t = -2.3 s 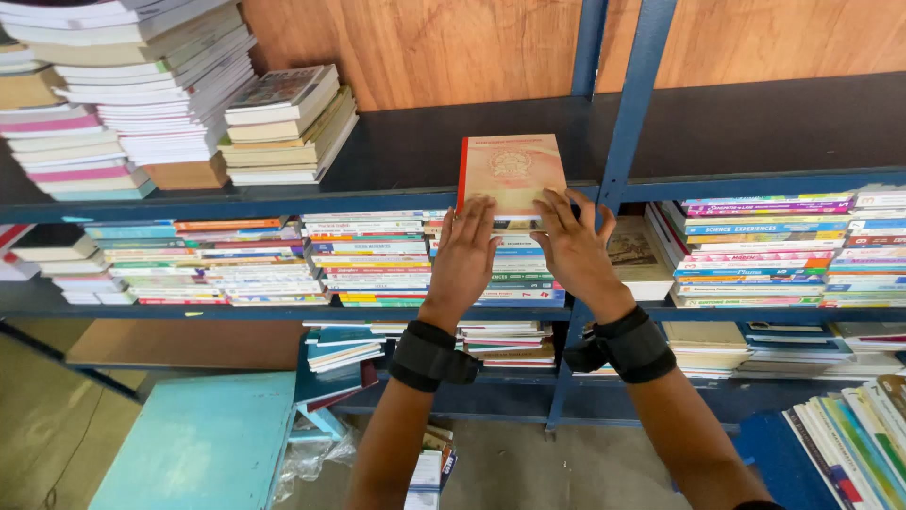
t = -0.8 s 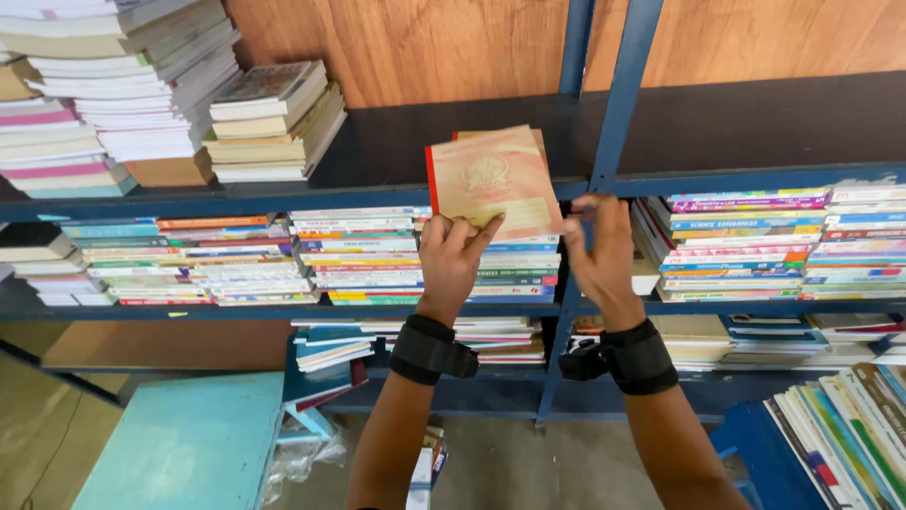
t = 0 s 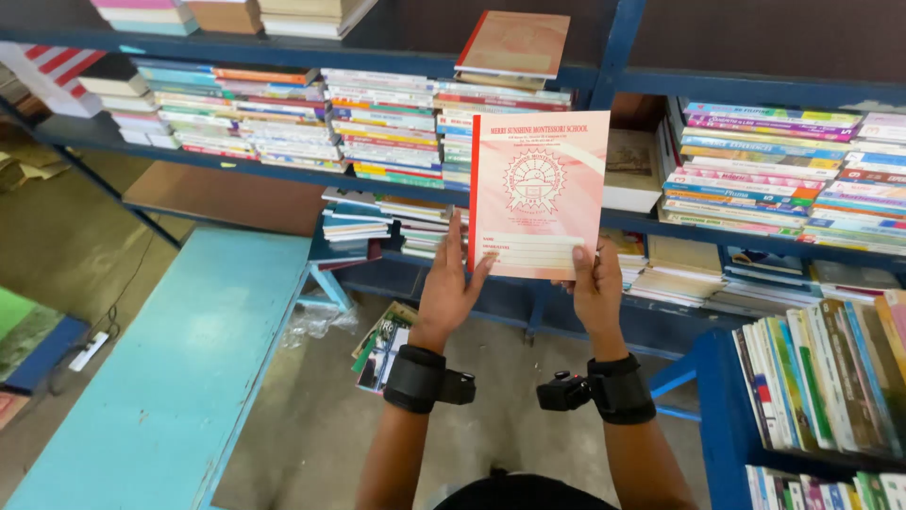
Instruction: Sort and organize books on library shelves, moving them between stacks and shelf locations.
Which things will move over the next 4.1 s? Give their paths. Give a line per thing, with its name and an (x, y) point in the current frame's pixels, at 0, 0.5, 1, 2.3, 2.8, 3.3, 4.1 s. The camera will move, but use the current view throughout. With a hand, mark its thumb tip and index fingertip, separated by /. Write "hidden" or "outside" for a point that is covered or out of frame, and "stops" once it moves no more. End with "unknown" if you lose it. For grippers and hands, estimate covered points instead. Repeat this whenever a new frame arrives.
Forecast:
pink school notebook with red spine: (538, 194) (509, 332) (565, 452) outside outside outside hidden
left hand: (491, 259)/(453, 210) (479, 407)/(474, 383) outside/(516, 494) outside outside outside (483, 468)/(485, 448)
right hand: (579, 249)/(577, 248) (556, 382)/(561, 363) outside/(619, 493) outside outside outside (519, 476)/(520, 443)

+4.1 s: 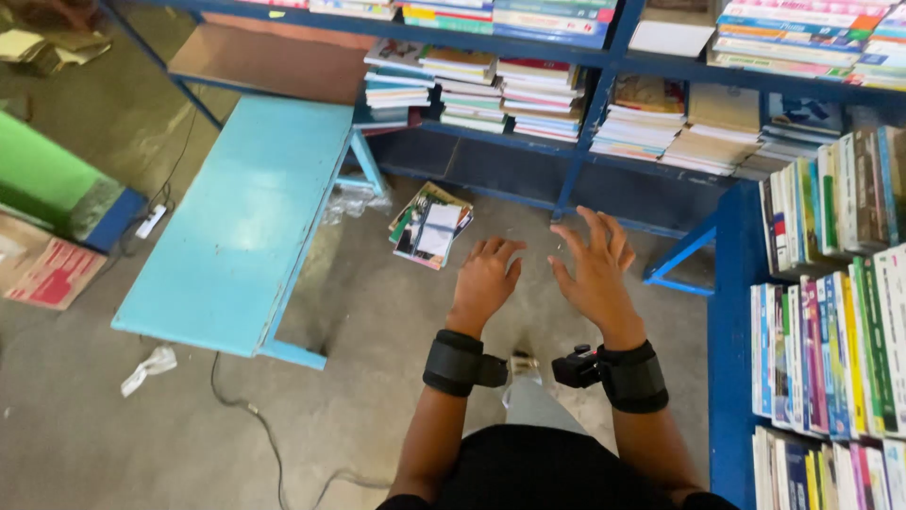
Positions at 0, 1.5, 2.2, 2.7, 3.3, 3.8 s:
pink school notebook with red spine: hidden outside outside outside outside (570, 16)
left hand: (519, 262)/(522, 244) outside outside outside (518, 7)/outside (517, 98)/(499, 60)
right hand: (552, 263)/(554, 234) outside outside outside outside (604, 75)/(603, 67)

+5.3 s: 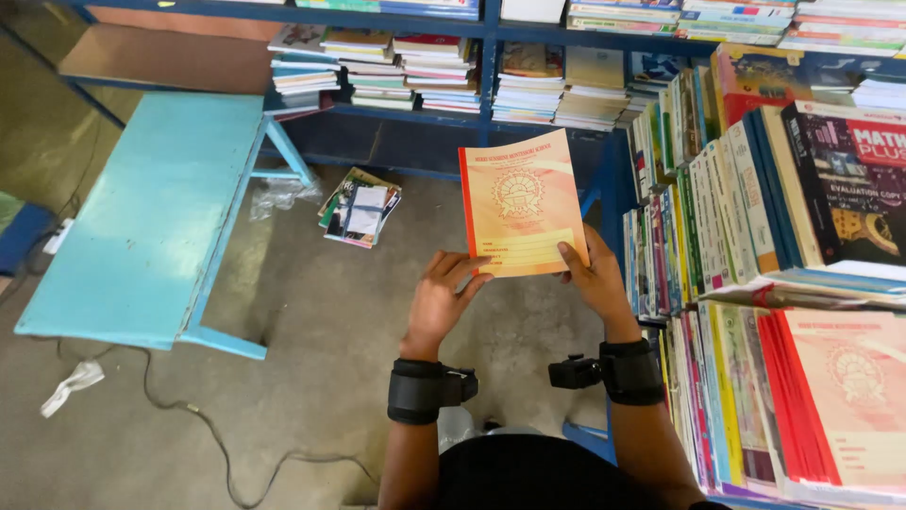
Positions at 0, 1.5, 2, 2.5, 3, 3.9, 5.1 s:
pink school notebook with red spine: (522, 204) (884, 399) (857, 388) (845, 383) stops
left hand: (489, 278)/(484, 258) (815, 489)/(822, 466) (842, 471)/(806, 403) (827, 459)/(787, 374) (774, 458)/(757, 398) (457, 362)/(453, 335) (434, 53)/(433, 18)
right hand: (562, 243)/(562, 219) outside (892, 433)/outside (890, 429)/(898, 396) (886, 446)/outside (503, 335)/(497, 300) (485, 42)/(481, 11)

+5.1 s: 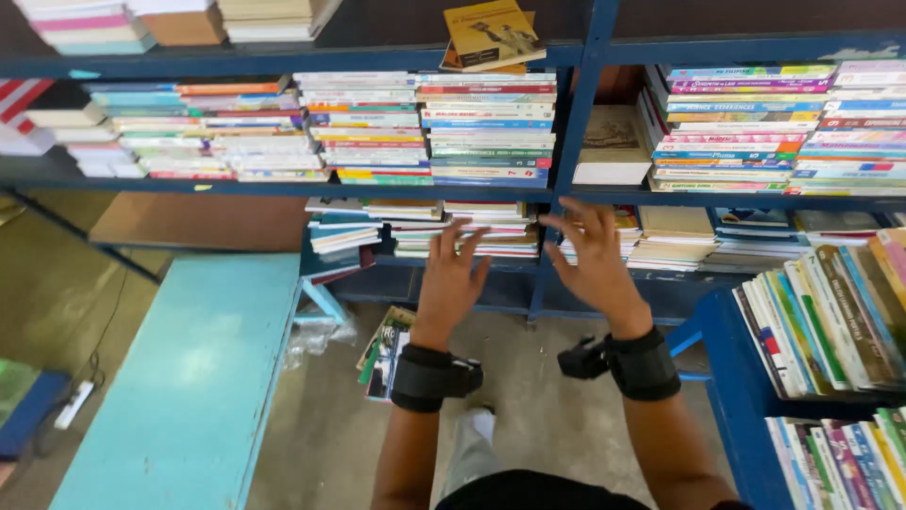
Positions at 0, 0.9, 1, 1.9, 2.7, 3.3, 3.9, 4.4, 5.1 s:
yellow El Filibusterismo book: (493, 34) (498, 13) (499, 5) (507, 229) (508, 452) outside outside outside outside
left hand: (487, 260)/(486, 228) (495, 93)/(479, 60) (493, 96)/(479, 62) (487, 314)/(485, 292) outside/(480, 494) outside outside outside outside
right hand: (549, 248)/(544, 219) (550, 60)/(558, 37) (551, 62)/(555, 42) (550, 290)/(554, 276) (560, 494)/(565, 472) outside outside outside outside

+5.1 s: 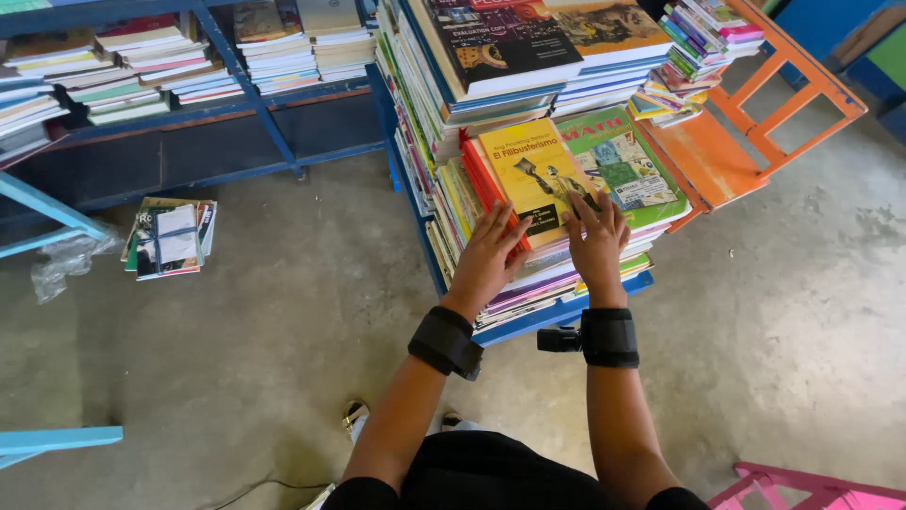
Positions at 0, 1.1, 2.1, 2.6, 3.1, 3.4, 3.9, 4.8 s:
book with cartoon explorer cover: outside outside outside outside outside outside outside (89, 75)
left hand: (531, 254)/(529, 218) (172, 273)/(156, 250) (115, 75)/(99, 48) outside outside outside (72, 5)/outside (132, 159)/(110, 132)
right hand: (565, 219)/(572, 197) (186, 245)/(161, 217) (153, 61)/(131, 33) outside outside outside outside (179, 130)/(164, 112)

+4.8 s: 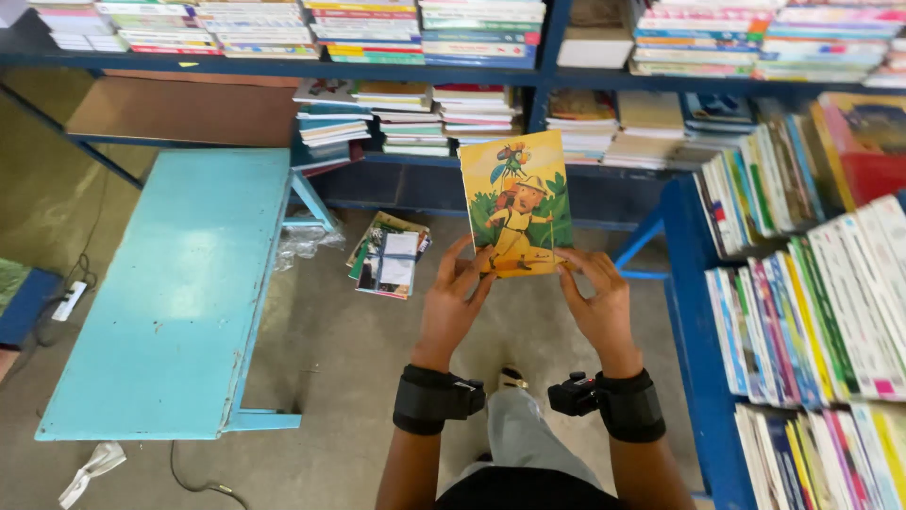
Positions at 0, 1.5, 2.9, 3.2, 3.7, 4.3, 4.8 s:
book with cartoon explorer cover: (517, 204) outside outside hidden hidden hidden hidden
left hand: (494, 278)/(491, 250) outside (706, 472)/(717, 451) (550, 401)/(554, 377) (442, 302)/(431, 322) (369, 155)/(368, 170) (316, 13)/outside
right hand: (560, 270)/(559, 251) outside (732, 470)/(725, 443) (578, 404)/(568, 375) (486, 289)/(486, 271) (444, 120)/(431, 134) (358, 0)/outside

